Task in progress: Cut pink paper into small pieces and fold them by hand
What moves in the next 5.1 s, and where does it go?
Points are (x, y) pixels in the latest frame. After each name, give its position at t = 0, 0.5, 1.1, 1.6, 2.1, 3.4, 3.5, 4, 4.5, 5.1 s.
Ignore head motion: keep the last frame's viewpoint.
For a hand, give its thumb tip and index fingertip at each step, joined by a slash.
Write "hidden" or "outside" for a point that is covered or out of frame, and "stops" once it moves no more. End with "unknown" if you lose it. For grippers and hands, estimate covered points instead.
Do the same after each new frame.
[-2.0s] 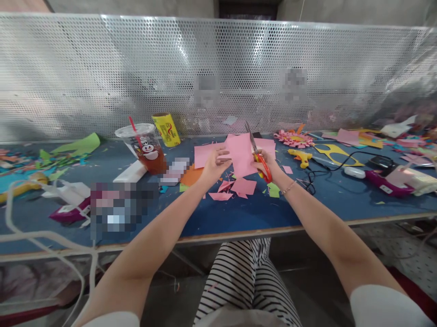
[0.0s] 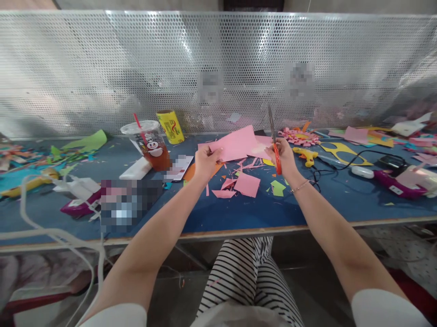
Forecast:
scissors with red and yellow handles: (275, 144) (251, 165) (247, 164) (247, 165) (247, 164) (245, 164) (245, 164) (245, 163) (246, 163) (248, 162)
pink paper sheet: (236, 145) (217, 130) (228, 137) (230, 137) (232, 139) (230, 139) (230, 139) (230, 139) (233, 144) (230, 148)
left hand: (223, 150)/(220, 152) (207, 143)/(206, 145) (218, 146)/(216, 151) (220, 146)/(217, 150) (222, 147)/(218, 149) (222, 147)/(218, 150) (222, 147)/(218, 151) (223, 148)/(218, 152) (228, 151)/(224, 156) (232, 153)/(227, 159)
right hand: (264, 151)/(270, 144) (247, 171)/(250, 164) (241, 171)/(245, 167) (241, 170)/(245, 167) (241, 170)/(245, 166) (239, 169)/(245, 166) (239, 170)/(244, 166) (239, 170)/(243, 167) (239, 168)/(244, 167) (241, 166)/(245, 167)

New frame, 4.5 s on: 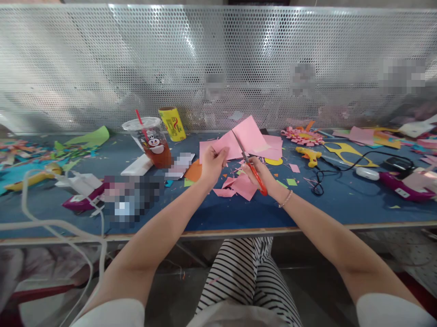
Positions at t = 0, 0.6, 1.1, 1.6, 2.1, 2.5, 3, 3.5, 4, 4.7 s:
scissors with red and yellow handles: (249, 162) (251, 161) (250, 161) (252, 160) (260, 158) (273, 156) (286, 164) stops
pink paper sheet: (235, 142) (232, 146) (231, 148) (233, 150) (234, 154) (233, 165) (232, 170) (242, 168) (243, 159) (243, 160)
small pink paper square: (244, 187) (244, 187) (244, 187) (244, 187) (244, 187) (244, 187) (244, 188) (246, 173) (245, 161) (245, 161)
left hand: (229, 149)/(226, 154) (234, 152)/(228, 158) (235, 153)/(230, 156) (237, 154)/(231, 158) (235, 156)/(232, 157) (231, 164)/(228, 158) (232, 167)/(234, 162) (242, 170)/(235, 171) (240, 160)/(235, 166) (241, 161)/(241, 162)
right hand: (241, 167)/(246, 166) (243, 165)/(247, 166) (244, 165)/(247, 167) (244, 164)/(250, 170) (251, 160)/(260, 159) (271, 162)/(276, 155) (249, 181)/(255, 180) (251, 165)/(251, 165) (252, 163)/(256, 163) (255, 161)/(244, 156)

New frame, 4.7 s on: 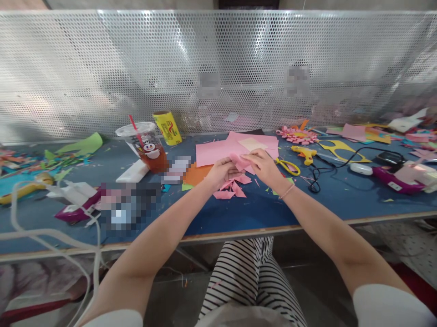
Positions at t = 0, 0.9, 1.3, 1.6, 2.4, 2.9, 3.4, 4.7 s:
left hand: (238, 162)/(238, 163) (232, 160)/(236, 162) (230, 161)/(239, 159) (235, 160)/(239, 159) (235, 157)/(238, 155) (234, 156)/(236, 156) (234, 157)/(236, 155) (249, 171)/(248, 173)
right hand: (252, 162)/(241, 157) (252, 165)/(240, 163) (252, 166)/(240, 165) (252, 166)/(240, 165) (254, 154)/(248, 153) (251, 156)/(249, 154) (253, 157)/(252, 152) (249, 159)/(250, 159)

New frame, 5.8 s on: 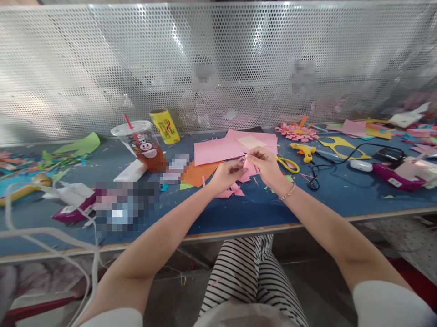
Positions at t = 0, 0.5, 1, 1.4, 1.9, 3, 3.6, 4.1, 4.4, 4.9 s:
right hand: (247, 157)/(249, 157) (247, 157)/(248, 157) (248, 156)/(249, 157) (244, 159)/(244, 161) (246, 158)/(243, 158) (248, 157)/(248, 157) (243, 162)/(243, 159) (248, 158)/(249, 156) (253, 152)/(254, 152) (257, 148)/(258, 148)

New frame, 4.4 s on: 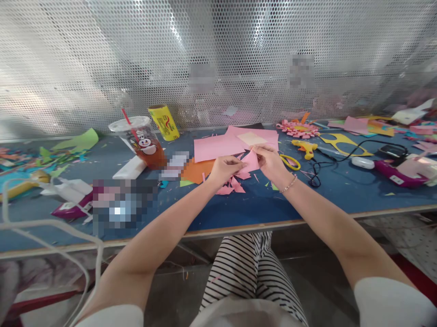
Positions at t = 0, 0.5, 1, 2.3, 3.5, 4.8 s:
scissors with red and yellow handles: (285, 160) (285, 160) (285, 160) (285, 160) (275, 159) (245, 162)
pink paper sheet: (246, 160) (249, 158) (247, 158) (248, 157) (235, 158) (215, 143)
left hand: (247, 164)/(242, 167) (249, 167)/(245, 165) (247, 167)/(244, 168) (246, 164)/(244, 166) (242, 162)/(237, 163) (225, 146)/(225, 148)
right hand: (253, 149)/(254, 148) (258, 144)/(259, 145) (251, 150)/(248, 150) (260, 141)/(261, 142) (275, 163)/(282, 156) (239, 169)/(245, 168)

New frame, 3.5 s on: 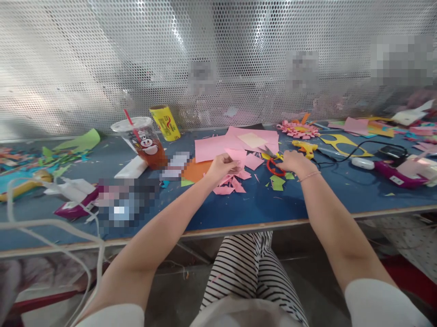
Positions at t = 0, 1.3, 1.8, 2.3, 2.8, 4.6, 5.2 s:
scissors with red and yellow handles: (276, 160) (245, 163) (258, 151) (256, 151) (255, 149) (240, 163) (241, 163)
pink paper sheet: (236, 158) (216, 144) (233, 156) (240, 158) (238, 157) (211, 144) (214, 144)
left hand: (242, 163)/(238, 163) (226, 146)/(226, 149) (243, 163)/(240, 164) (244, 166)/(242, 166) (243, 164)/(245, 158) (224, 148)/(217, 149) (226, 148)/(220, 150)
right hand: (275, 164)/(283, 157) (240, 169)/(246, 168) (247, 156)/(251, 154) (247, 160)/(250, 157) (248, 159)/(252, 156) (237, 170)/(242, 170) (235, 170)/(241, 171)

